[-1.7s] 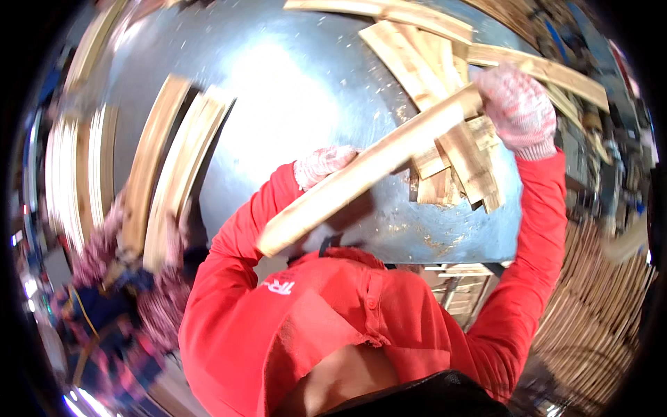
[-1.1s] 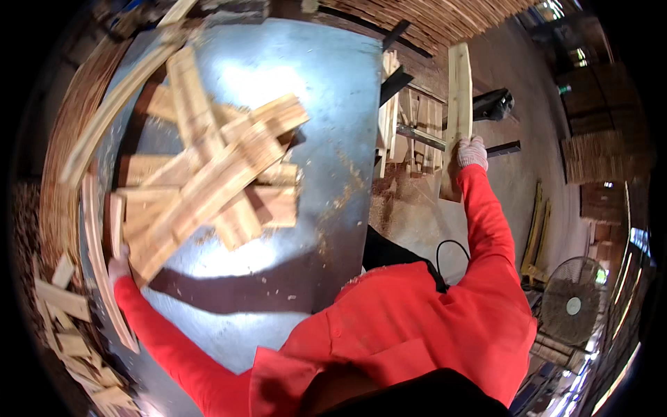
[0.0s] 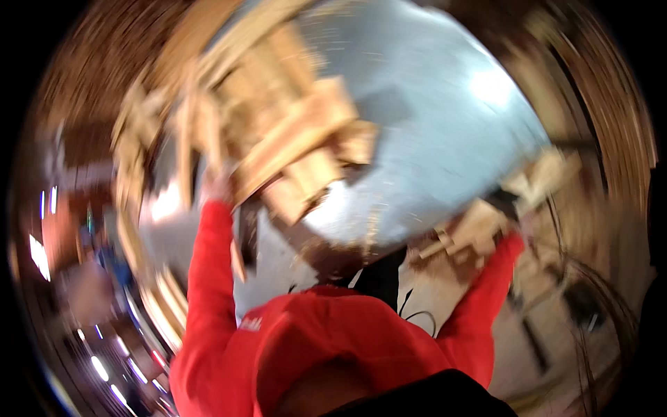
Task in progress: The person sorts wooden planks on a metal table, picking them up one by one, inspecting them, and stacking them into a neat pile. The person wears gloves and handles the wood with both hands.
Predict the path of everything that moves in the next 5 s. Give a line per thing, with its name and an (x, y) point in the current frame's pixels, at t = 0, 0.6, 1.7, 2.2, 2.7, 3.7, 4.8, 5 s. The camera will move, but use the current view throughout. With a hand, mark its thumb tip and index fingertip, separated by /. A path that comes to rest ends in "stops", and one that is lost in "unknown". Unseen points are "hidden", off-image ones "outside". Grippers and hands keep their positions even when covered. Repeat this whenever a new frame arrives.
knotted wooden plank: (213, 136) (227, 217) (238, 196) (240, 197) (216, 212) (201, 243) (201, 243) hidden
pale wooden plank: hidden hidden hidden hidden hidden (226, 191) (197, 216) (198, 233)
pinkish wooden plank: hidden hidden hidden hidden hidden (234, 161) (223, 196) (223, 196)
left hand: (230, 151)/(227, 151) (240, 231)/(246, 225) (220, 182)/(225, 178) (221, 184)/(228, 180) (233, 209)/(204, 209) (240, 214)/(242, 207) (207, 253)/(201, 245) (210, 264)/(209, 269)
right hand: (526, 238)/(536, 235) (311, 140)/(298, 123) (230, 133)/(225, 100) (267, 153)/(269, 110) (235, 156)/(237, 128) (214, 143)/(228, 142) (190, 225)/(181, 220) (187, 141)/(176, 121)

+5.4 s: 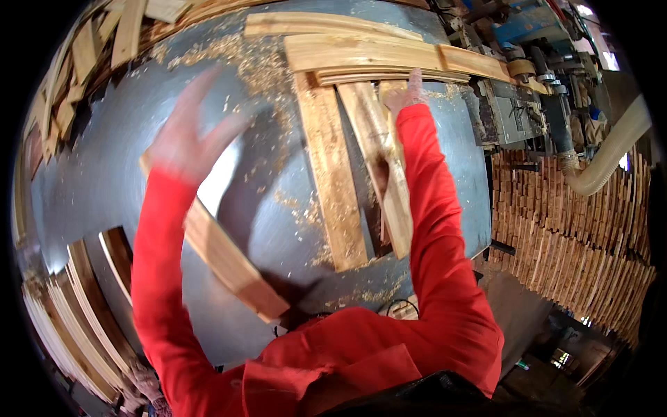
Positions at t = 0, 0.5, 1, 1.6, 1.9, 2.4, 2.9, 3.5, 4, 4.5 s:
bundle of wooden planks: (391, 71) (324, 80) (240, 221) (240, 257) (213, 286) (194, 302) (191, 319) (184, 339) (153, 342) (141, 336)
wide wooden plank: hidden hidden hidden (267, 223) (267, 221) (185, 256) (185, 256) (185, 256) (201, 265) (218, 261)
yellowish wooden plank: hidden hidden hidden hidden hidden hidden hidden (174, 343) (174, 343) (183, 315)
left hand: (234, 132)/(203, 87) (315, 129)/(277, 78) (269, 254)/(265, 239) (242, 264)/(241, 252) (213, 303)/(200, 287) (200, 319)/(201, 303) (189, 333)/(177, 322) (186, 350)/(184, 336) (174, 355)/(154, 359) (208, 308)/(191, 300)
right hand: (377, 85)/(399, 72) (330, 73)/(338, 64) (261, 238)/(271, 175) (278, 249)/(270, 241) (279, 260)/(270, 238) (208, 317)/(206, 287) (205, 334)/(193, 290) (203, 362)/(189, 320) (215, 290)/(210, 249) (223, 261)/(217, 241)

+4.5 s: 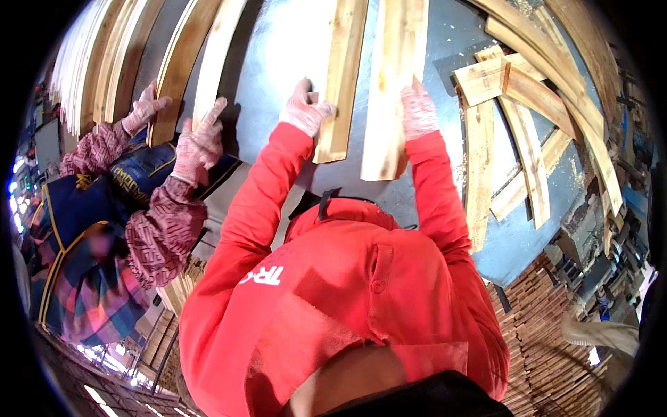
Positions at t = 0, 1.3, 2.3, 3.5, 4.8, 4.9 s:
wide wooden plank: (396, 83) (402, 49) (402, 49) (402, 49) hidden hidden
yellowish wooden plank: (342, 73) (367, 71) (305, 56) (421, 67) (403, 64) (403, 64)
pale wooden plank: hidden hidden hidden hidden (298, 16) (276, 33)
bunch of wooden planks: hidden hidden hidden (573, 76) (558, 66) (546, 65)
left hand: (331, 102)/(309, 82) (368, 121)/(347, 123) (303, 44)/(298, 52) (398, 104)/(400, 84) (281, 74)/(264, 71) (269, 83)/(251, 81)
right hand: (399, 88)/(404, 74) (368, 101)/(362, 94) outside (495, 70)/(496, 36) (551, 111)/(565, 74) (540, 111)/(556, 77)

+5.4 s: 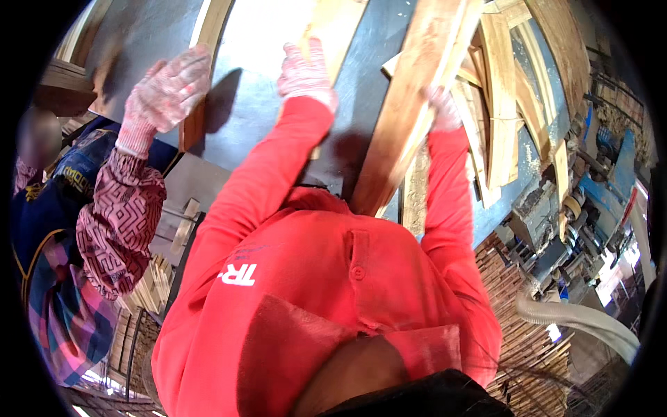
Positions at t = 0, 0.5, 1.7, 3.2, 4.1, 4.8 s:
yellowish wooden plank: (331, 42) (295, 110) (211, 69) hidden hidden hidden
bunch of wooden planks: (415, 104) (322, 106) (209, 54) stops
pair of wooden planks: hidden hidden (469, 124) (230, 53) stops
tan wooden plank: hidden hidden hidden outside (344, 52) (354, 30)
light wooden plank: hidden hidden hidden (407, 60) outside (478, 91)
left hand: (339, 88)/(311, 40) (313, 88)/(299, 62) (401, 125)/(391, 92) (312, 98)/(274, 55) (332, 47)/(306, 36) (378, 41)/(334, 13)
right hand: (424, 88)/(422, 75) (336, 31)/(338, 24) (479, 80)/(470, 59) (484, 28)/(479, 19) outside (462, 67)/(458, 70)

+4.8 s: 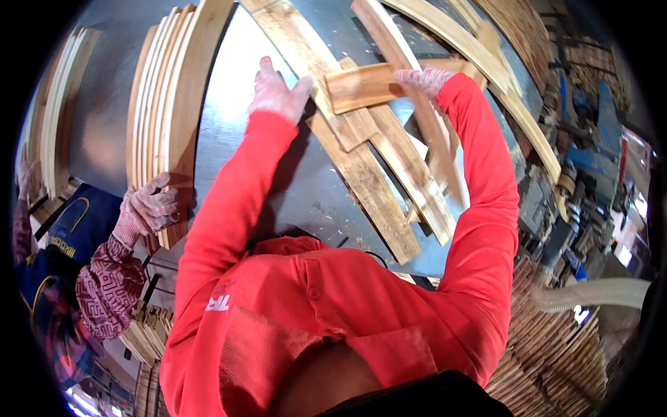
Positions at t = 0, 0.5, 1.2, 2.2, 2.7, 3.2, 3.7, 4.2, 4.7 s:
light wooden plank: (415, 94) (357, 85) (325, 70) (239, 88) (248, 83) (233, 107) (189, 114) (189, 114) (211, 103)
light wooden plank: (307, 68) (320, 46) (332, 180) (292, 205) (281, 213) (270, 222) hidden hidden hidden
wide pale wooden plank: hidden hidden (422, 58) (258, 0) hidden hidden hidden hidden hidden
golden wooden plank: hidden hidden hidden hidden hidden (323, 53) (252, 96) (96, 20) hidden
reddish wooden plank: (386, 83) (386, 83) (386, 83) (386, 83) (386, 83) (386, 83) (386, 83) (305, 100) (302, 94)
left hand: (300, 78)/(257, 63) (317, 81)/(295, 57) (317, 90)/(308, 74) (253, 118)/(258, 109) (262, 126)/(265, 114) (234, 128)/(241, 120) (248, 171)/(226, 141) (104, 29)/(99, 33) (255, 168)/(206, 147)
right hand: (393, 75)/(396, 80) (374, 34)/(381, 35) (417, 53)/(424, 43) (284, 19)/(287, 15) outside (313, 51)/(325, 36) (245, 86)/(283, 54) (321, 108)/(342, 73) (430, 45)/(454, 28)

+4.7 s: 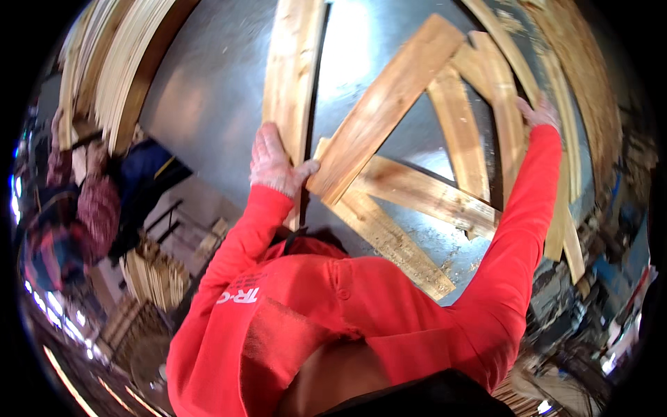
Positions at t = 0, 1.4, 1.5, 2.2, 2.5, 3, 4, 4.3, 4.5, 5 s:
light wooden plank: (292, 83) (231, 97) (231, 97) (231, 97) (237, 113) (227, 103) (212, 49) (212, 49) hidden hidden
reddish wooden plank: (386, 109) (314, 94) (313, 93) (321, 108) (304, 120) hidden hidden hidden hidden hidden
light wooden plank: hidden (437, 139) (433, 138) (353, 107) (343, 115) (258, 120) hidden hidden hidden hidden
tan wooden plank: hidden hidden hidden (472, 138) (472, 138) (472, 138) (445, 139) (299, 50) (272, 48) (273, 69)
tan wooden plank: hidden hidden hidden hidden hidden (539, 183) (539, 183) (507, 72) (490, 69) (448, 112)
left hand: (313, 165)/(271, 125) (285, 138)/(298, 115) (272, 135)/(291, 115) (296, 191)/(292, 171) (261, 169)/(227, 134) (237, 159)/(213, 122) (328, 146)/(319, 104) (266, 106)/(257, 102) (251, 104)/(237, 99) (349, 124)/(338, 100)
right hand: (519, 105)/(545, 96) (453, 135)/(445, 132) (450, 135)/(441, 131) (319, 140)/(362, 118) (319, 138)/(356, 110) (244, 138)/(258, 115) (402, 125)/(392, 96) (527, 138)/(553, 109) (514, 139)/(534, 111) (455, 124)/(450, 106)

